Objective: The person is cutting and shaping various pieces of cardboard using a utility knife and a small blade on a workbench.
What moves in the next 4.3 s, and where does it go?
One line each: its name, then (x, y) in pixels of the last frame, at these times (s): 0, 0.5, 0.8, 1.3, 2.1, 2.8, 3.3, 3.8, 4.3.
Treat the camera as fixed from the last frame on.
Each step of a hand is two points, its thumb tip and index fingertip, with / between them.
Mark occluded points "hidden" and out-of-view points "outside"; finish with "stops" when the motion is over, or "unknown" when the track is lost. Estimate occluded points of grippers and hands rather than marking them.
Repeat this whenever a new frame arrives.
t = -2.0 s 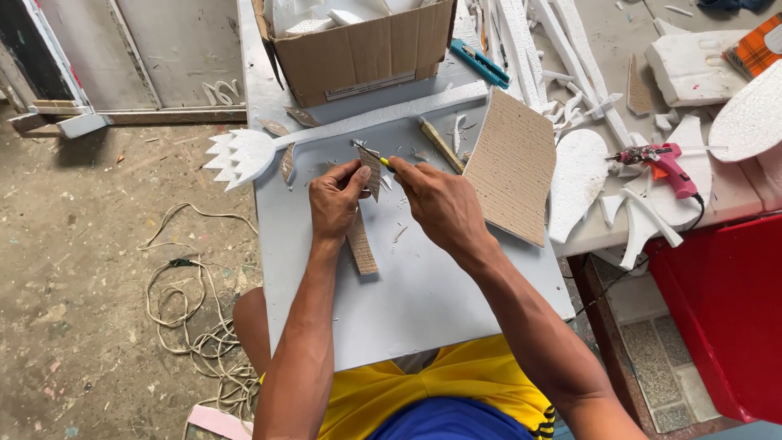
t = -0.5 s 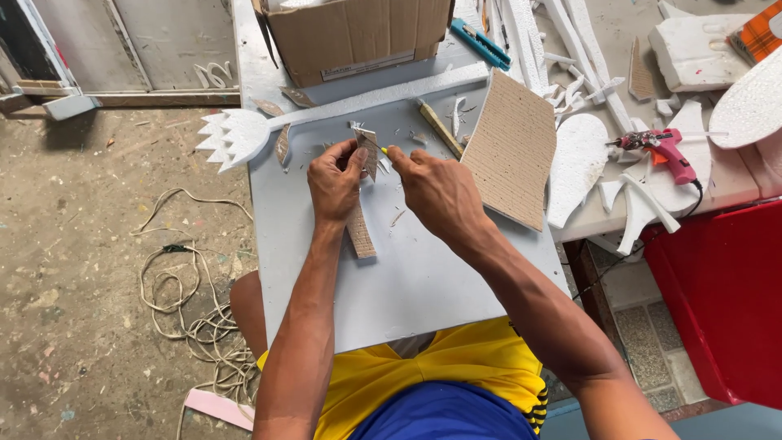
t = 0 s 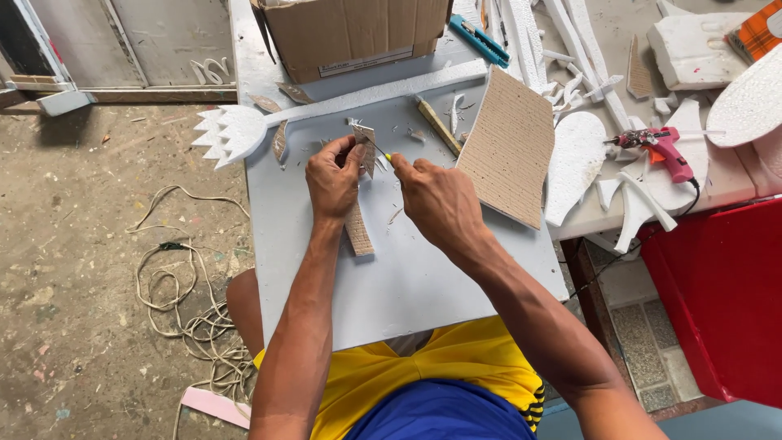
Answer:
yellow utility knife: (387, 156) (385, 164) (383, 172) (380, 173) (385, 179) (388, 166) (379, 152) (392, 166) (383, 143)
small leaf-shaped cardboard piece: (365, 152) (366, 148) (363, 145) (361, 143) (360, 142) (342, 138) (346, 140) (337, 128) (360, 137)
left hand: (363, 141)/(360, 137) (363, 142)/(360, 138) (361, 142)/(357, 137) (360, 141)/(355, 136) (360, 141)/(355, 137) (343, 135)/(330, 128) (349, 138)/(336, 132) (331, 131)/(324, 125) (365, 141)/(351, 127)
right hand: (410, 174)/(398, 166) (401, 176)/(394, 175) (394, 183)/(388, 179) (392, 186)/(386, 181) (404, 195)/(396, 192) (398, 185)/(395, 165) (388, 170)/(385, 153) (398, 180)/(395, 168) (390, 158)/(388, 141)

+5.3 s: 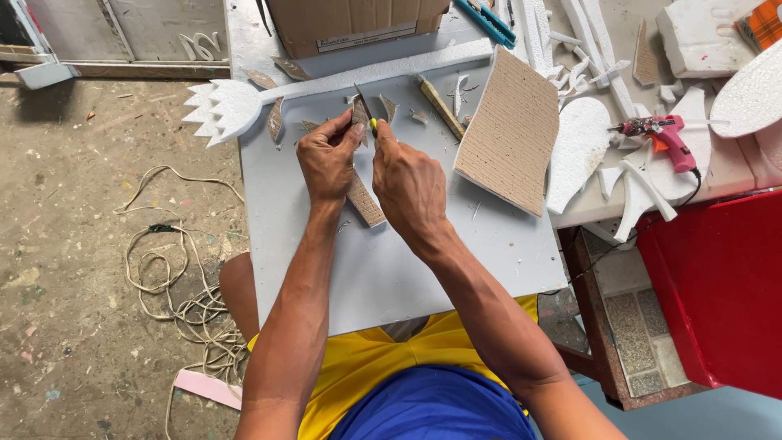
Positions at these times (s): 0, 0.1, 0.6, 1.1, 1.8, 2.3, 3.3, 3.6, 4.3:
yellow utility knife: (374, 126) (373, 128) (376, 130) (376, 133) (379, 133) (382, 147) (376, 153) (376, 158) (374, 164)
right hand: (383, 144)/(379, 125) (381, 146)/(377, 129) (388, 146)/(381, 134) (389, 150)/(382, 136) (391, 152)/(387, 145) (393, 165)/(388, 154) (388, 164)/(380, 156) (386, 170)/(381, 161) (379, 180)/(378, 169)

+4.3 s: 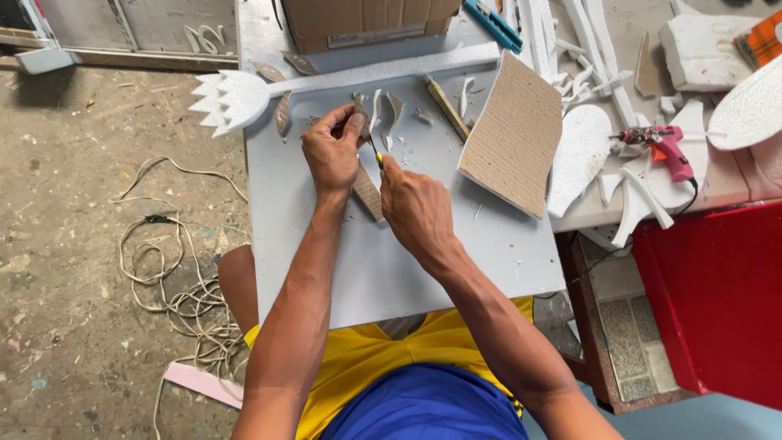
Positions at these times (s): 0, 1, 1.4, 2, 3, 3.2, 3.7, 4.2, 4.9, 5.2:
yellow utility knife: (380, 159) (425, 147) (439, 161) (435, 130) (403, 116) (424, 127) (446, 189) stops
small blade with tape-wrapped handle: (447, 108) (447, 108) (447, 108) (447, 108) (447, 108) (447, 108) (447, 93) (409, 111) (379, 127) (381, 128)
small leaf-shaped cardboard piece: (360, 122) (335, 109) (329, 104) (356, 101) (370, 124) (351, 116) (379, 128) (355, 118) stops
long cardboard strip: (368, 193) (368, 193) (351, 168) (378, 174) stops
large cardboard sheet: (512, 133) (514, 130) (546, 115) stops
left hand: (361, 112)/(356, 107) (336, 104)/(331, 94) (335, 106)/(325, 90) (352, 121)/(344, 101) (363, 116)/(367, 103) (338, 107)/(340, 90) (369, 120)/(373, 103) (342, 115)/(345, 95) stops
right hand: (385, 175)/(384, 164) (433, 160)/(435, 151) (358, 201)/(364, 176) (438, 138)/(439, 137) (402, 125)/(390, 133) (422, 131)/(418, 127) (445, 120)/(450, 100) (422, 130)/(415, 123) (394, 148)/(389, 128) (396, 150)/(390, 130)

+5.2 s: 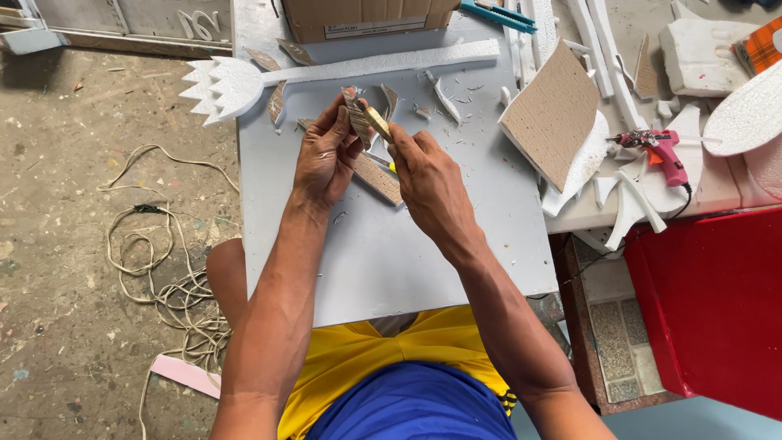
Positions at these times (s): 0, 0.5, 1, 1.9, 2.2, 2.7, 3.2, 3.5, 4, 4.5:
small blade with tape-wrapped handle: (380, 125) (384, 129) (381, 137) (393, 162) (390, 144) (370, 134) (373, 136) (373, 139) (378, 143) (386, 156)
right hand: (394, 147)/(388, 126) (395, 151)/(392, 130) (392, 163)/(391, 140) (398, 190)/(398, 171) (389, 179)/(393, 145) (375, 177)/(379, 140) (379, 181)/(379, 141) (382, 183)/(382, 145) (383, 187)/(386, 150) (385, 198)/(386, 165)

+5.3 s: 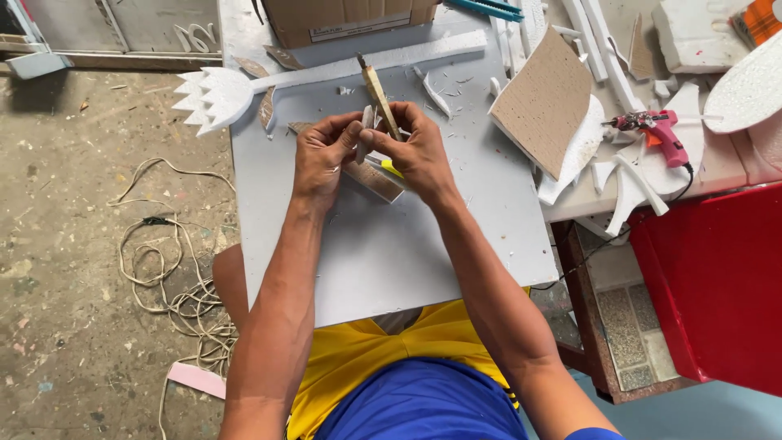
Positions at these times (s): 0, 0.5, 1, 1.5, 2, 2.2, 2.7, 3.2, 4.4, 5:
small blade with tape-wrapped handle: (380, 100) (386, 100) (390, 104) (393, 106) (389, 106) (406, 109) (382, 117) (367, 134) (363, 139) (360, 137)
small leaf-shaped cardboard piece: (365, 132) (367, 135) (373, 114) (378, 123) (362, 108) (366, 108) (359, 109) (354, 102) stops
left hand: (359, 123)/(360, 112) (366, 122)/(368, 119) (362, 124)/(355, 110) (374, 123)/(372, 112) (357, 118)/(351, 110) (357, 119)/(353, 112) (352, 120)/(348, 108) (347, 119)/(341, 107) stops
right hand: (361, 135)/(379, 111) (368, 137)/(383, 115) (375, 138)/(384, 143) (378, 140)/(383, 134) (396, 129)/(388, 114) (408, 130)/(403, 118) (386, 139)/(383, 119) (367, 149)/(370, 130) (366, 153)/(368, 135) (362, 150)/(365, 126)

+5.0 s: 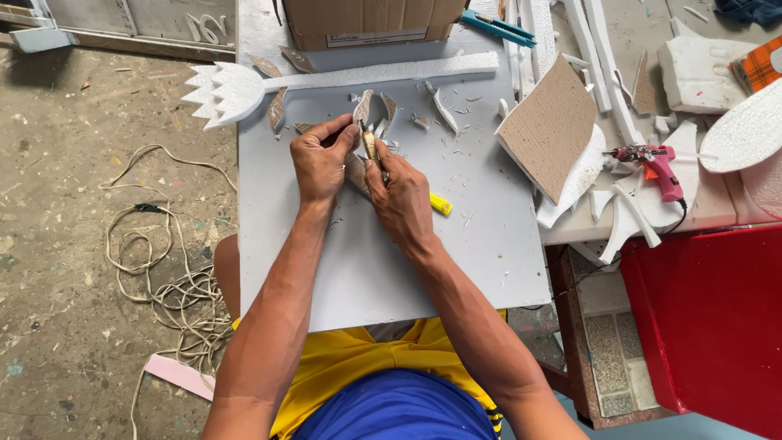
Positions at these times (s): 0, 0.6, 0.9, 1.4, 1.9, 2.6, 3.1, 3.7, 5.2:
small blade with tape-wrapped handle: (370, 147) (360, 150) (378, 143) (375, 136) (375, 139) (378, 140) (370, 140) (366, 144) (412, 134)
small leaf-shaped cardboard piece: (362, 110) (359, 108) (356, 107) (365, 112) (366, 114) (362, 114) (362, 113) (361, 114) (378, 139)
left hand: (358, 124)/(348, 115) (355, 122)/(345, 112) (349, 120)/(342, 111) (358, 124)/(353, 116) (358, 125)/(353, 116) (355, 125)/(348, 117) (355, 125)/(348, 118) (355, 125)/(348, 117) (380, 139)/(369, 110)
right hand: (371, 159)/(376, 136) (358, 166)/(366, 145) (380, 158)/(384, 138) (380, 152)/(384, 136) (378, 152)/(381, 136) (383, 154)/(384, 137) (374, 157)/(377, 138) (370, 160)/(373, 140) (387, 142)/(420, 110)

